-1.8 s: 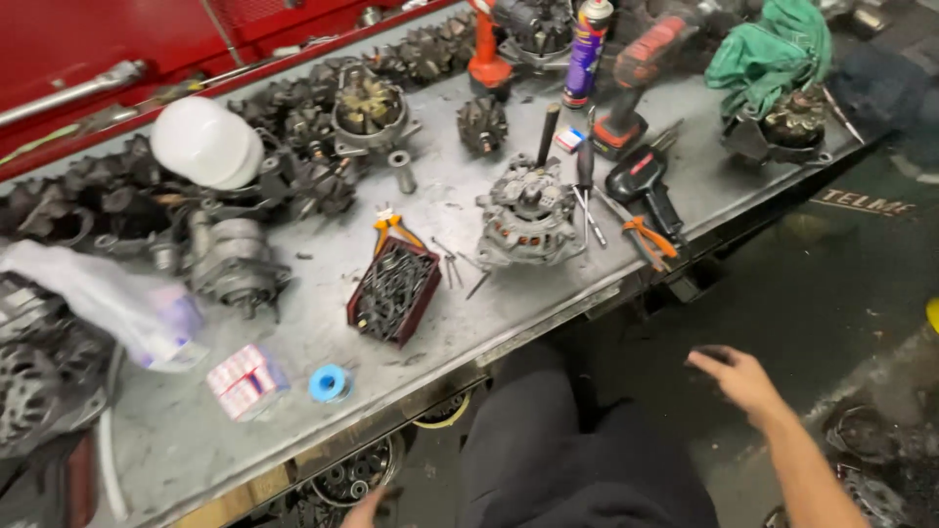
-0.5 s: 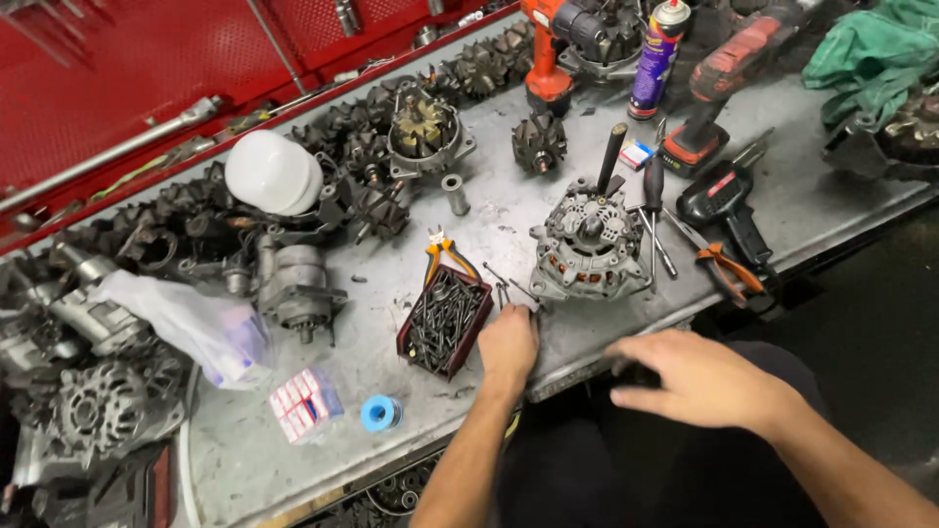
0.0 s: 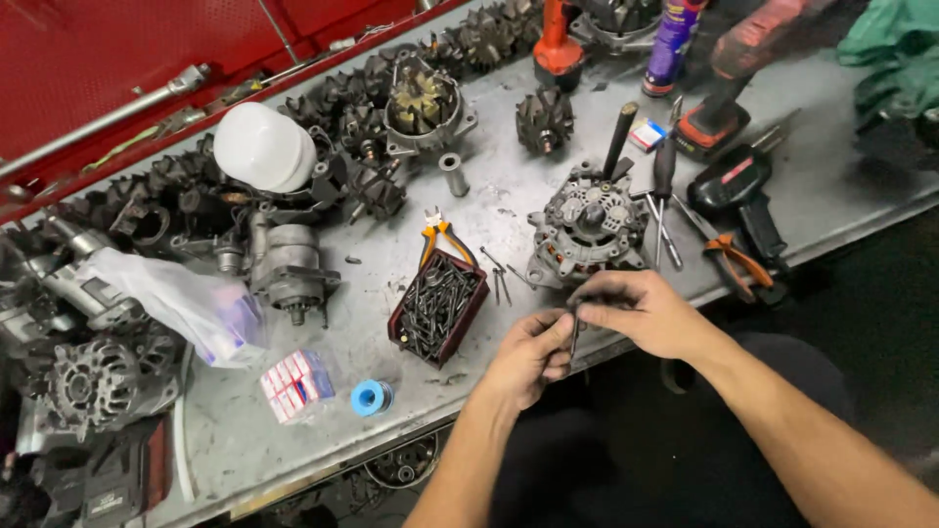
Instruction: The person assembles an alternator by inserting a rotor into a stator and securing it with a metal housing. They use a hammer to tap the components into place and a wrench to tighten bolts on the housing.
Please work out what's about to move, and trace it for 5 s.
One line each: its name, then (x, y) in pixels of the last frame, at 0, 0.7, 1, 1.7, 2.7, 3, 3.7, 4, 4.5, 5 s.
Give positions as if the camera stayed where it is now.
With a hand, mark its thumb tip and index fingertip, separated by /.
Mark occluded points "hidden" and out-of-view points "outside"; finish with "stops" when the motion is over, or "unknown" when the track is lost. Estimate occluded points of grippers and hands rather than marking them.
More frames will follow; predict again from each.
long thin bolt: (574, 331) (634, 262) hidden hidden hidden hidden hidden hidden hidden hidden
long thin bolt: (521, 277) (521, 277) (521, 277) (521, 277) (573, 315) (582, 318) (614, 303) (643, 292) (693, 261) (692, 265)
long thin bolt: (505, 287) (505, 287) (505, 287) (505, 287) (505, 287) (511, 272) (522, 271) (522, 275) (534, 290) (536, 267)
left hand: (572, 315)/(575, 322) (562, 317)/(554, 316) (562, 320)/(554, 317) (533, 312)/(527, 291) (556, 329)/(562, 318) (517, 299)/(511, 291) (513, 287)/(513, 284) (522, 289)/(513, 293) (519, 295)/(518, 289) (555, 279)/(537, 250)
right hand: (582, 317)/(575, 302) (640, 265)/(639, 248) (642, 282)/(650, 240) (655, 303)/(656, 280) (598, 359)/(595, 335) (607, 336)/(603, 323) (631, 304)/(626, 294) (652, 282)/(647, 275) (718, 235)/(711, 238) (711, 238)/(706, 239)

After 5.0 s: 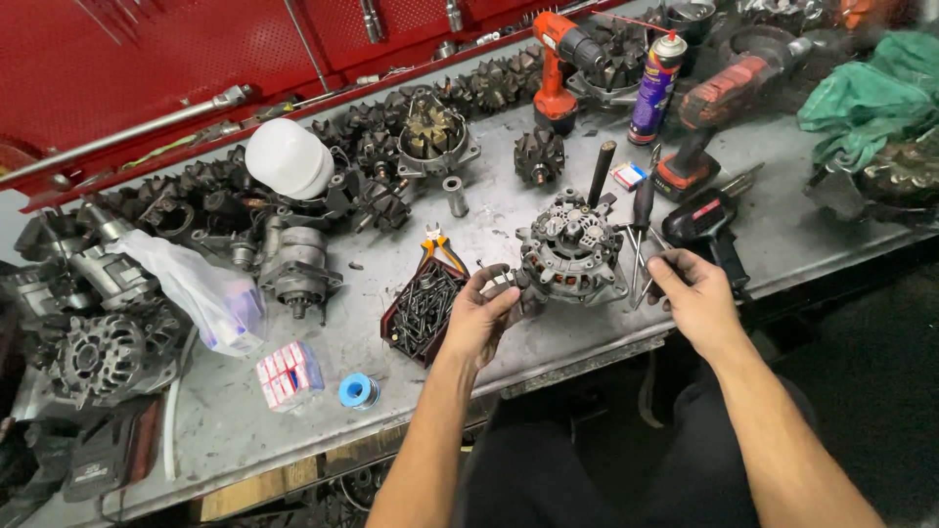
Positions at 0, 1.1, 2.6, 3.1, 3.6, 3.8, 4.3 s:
long thin bolt: (644, 290) (642, 298) (643, 311) (646, 313) (644, 305) stops
long thin bolt: (502, 282) (494, 243) (513, 249) hidden hidden hidden hidden
left hand: (516, 291)/(504, 266) (518, 249)/(500, 230) (527, 257)/(524, 236) (500, 263)/(524, 250) (577, 290)/(521, 237) (532, 273)/(490, 247) (516, 270)/(527, 253)
right hand: (654, 262)/(651, 264) (649, 269)/(647, 270) (650, 281)/(646, 284) (650, 282)/(646, 285) (649, 277)/(652, 271) stops

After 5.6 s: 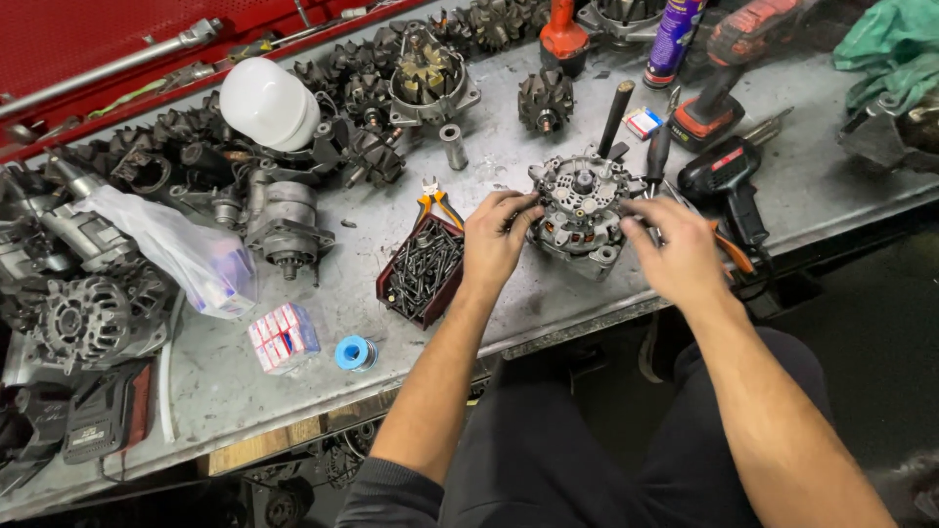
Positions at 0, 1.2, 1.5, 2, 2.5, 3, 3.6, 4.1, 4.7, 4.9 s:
T-handle socket wrench: (647, 194) (647, 194) (647, 194) (647, 194) (647, 194) (647, 194) (635, 197) (637, 210) (734, 114) (709, 149)
long thin bolt: (622, 217) (613, 231) (617, 232) (609, 234) (612, 229) hidden hidden hidden hidden hidden
left hand: (542, 207)/(538, 197) (517, 234)/(526, 218) (532, 235)/(540, 219) (598, 272)/(560, 173) (597, 276)/(562, 176) (598, 274)/(553, 182) (598, 272)/(550, 184) (597, 273)/(550, 185) (601, 272)/(556, 183) (599, 272)/(562, 180)
right hand: (625, 221)/(624, 210) (616, 233)/(614, 222) (622, 232)/(619, 223) (617, 237)/(612, 225) (641, 240)/(622, 230) (666, 213)/(672, 206) (637, 228)/(654, 225) (643, 173)/(675, 201) (710, 155)/(712, 136) (686, 158)/(707, 121)

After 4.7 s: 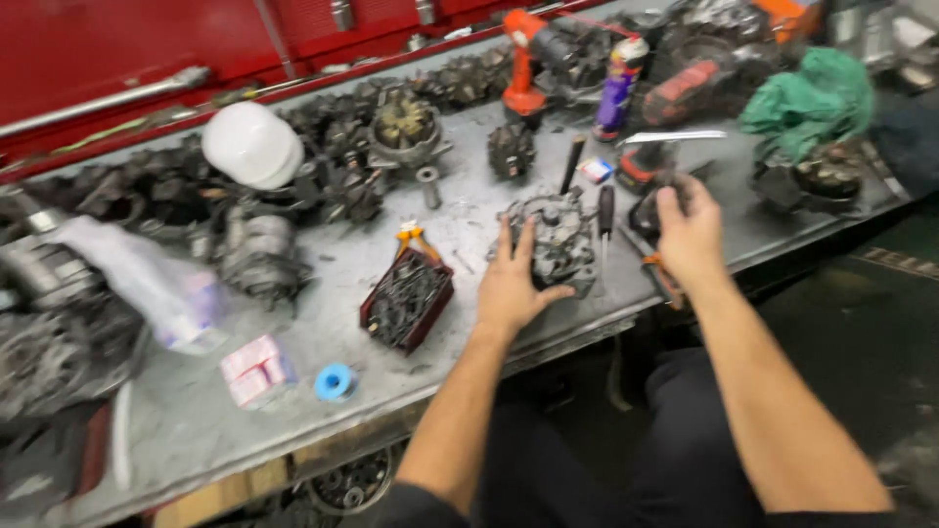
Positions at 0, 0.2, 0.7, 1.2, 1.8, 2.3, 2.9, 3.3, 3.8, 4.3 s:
T-handle socket wrench: (672, 154) (660, 183) (620, 166) (596, 171) (591, 159) (585, 159) (588, 163) stops
left hand: (573, 291)/(532, 213) (571, 292)/(536, 211) (566, 290)/(532, 210) (588, 232)/(558, 195) (598, 210)/(585, 197) (595, 210)/(576, 203) (597, 219)/(584, 202) (593, 211)/(576, 201) (595, 225)/(579, 205) (586, 219)/(583, 206)
right hand: (657, 189)/(658, 174) (639, 192)/(653, 162) (580, 222)/(593, 198) (577, 220)/(584, 209) (591, 211)/(587, 209) (582, 218)/(578, 208) (581, 223)/(579, 214) (576, 230)/(575, 226) (584, 227)/(581, 228) (573, 228)/(584, 230)

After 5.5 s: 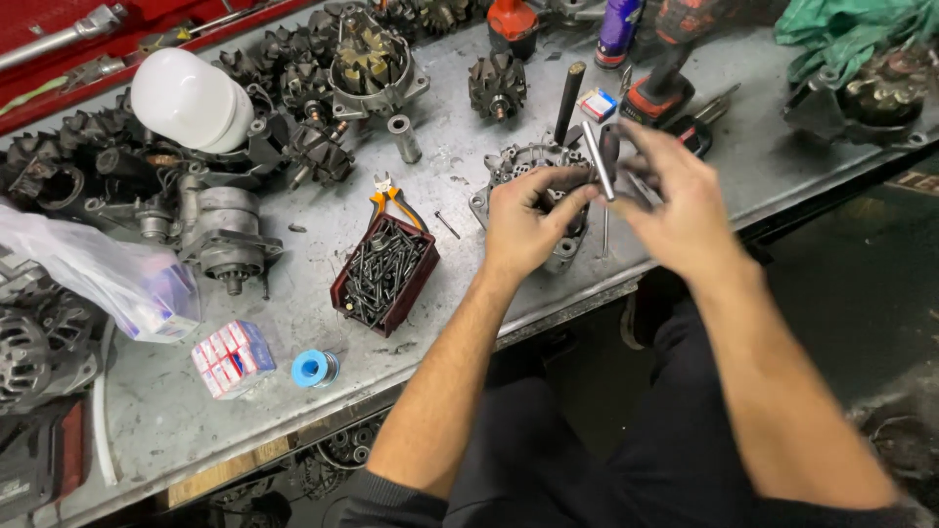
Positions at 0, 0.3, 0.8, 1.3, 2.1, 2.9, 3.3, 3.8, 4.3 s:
T-handle socket wrench: (596, 167) (596, 141) (608, 181) (591, 157) (609, 190) (606, 187) (608, 189) (605, 181) (610, 187)
left hand: (595, 191)/(590, 176) (600, 217)/(587, 180) (605, 228)/(595, 207) (606, 227)/(591, 205) (605, 233)/(596, 204) (611, 234)/(596, 203) (608, 228)/(596, 203) stops
right hand: (599, 203)/(603, 150) (610, 183)/(588, 173) (625, 161)/(616, 151) (617, 175)/(599, 160) (627, 188)/(628, 162) (611, 182)/(627, 160) (634, 190)/(641, 156) (636, 191)/(621, 161) (638, 193)/(642, 157)

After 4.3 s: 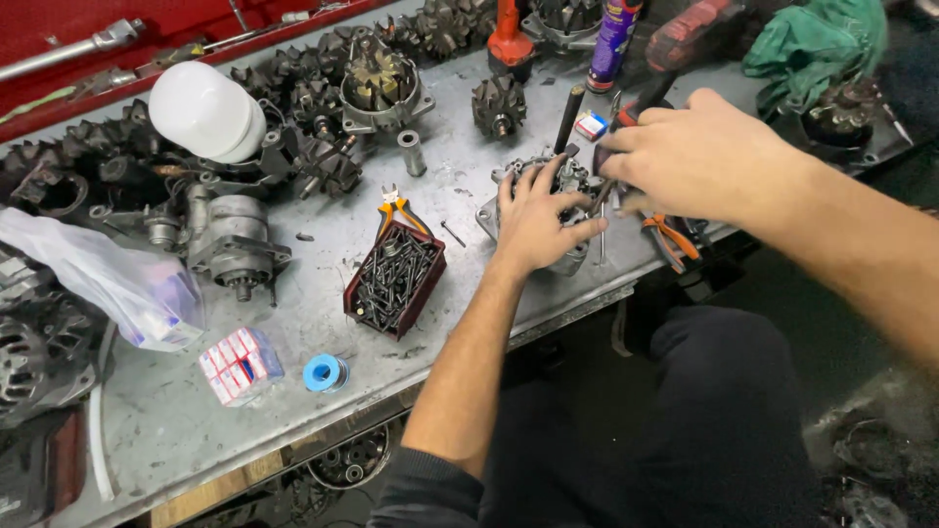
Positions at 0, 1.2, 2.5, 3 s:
right hand: (630, 195)/(633, 164) (617, 163)/(646, 126) (625, 151)/(605, 136) (597, 165)/(631, 168)

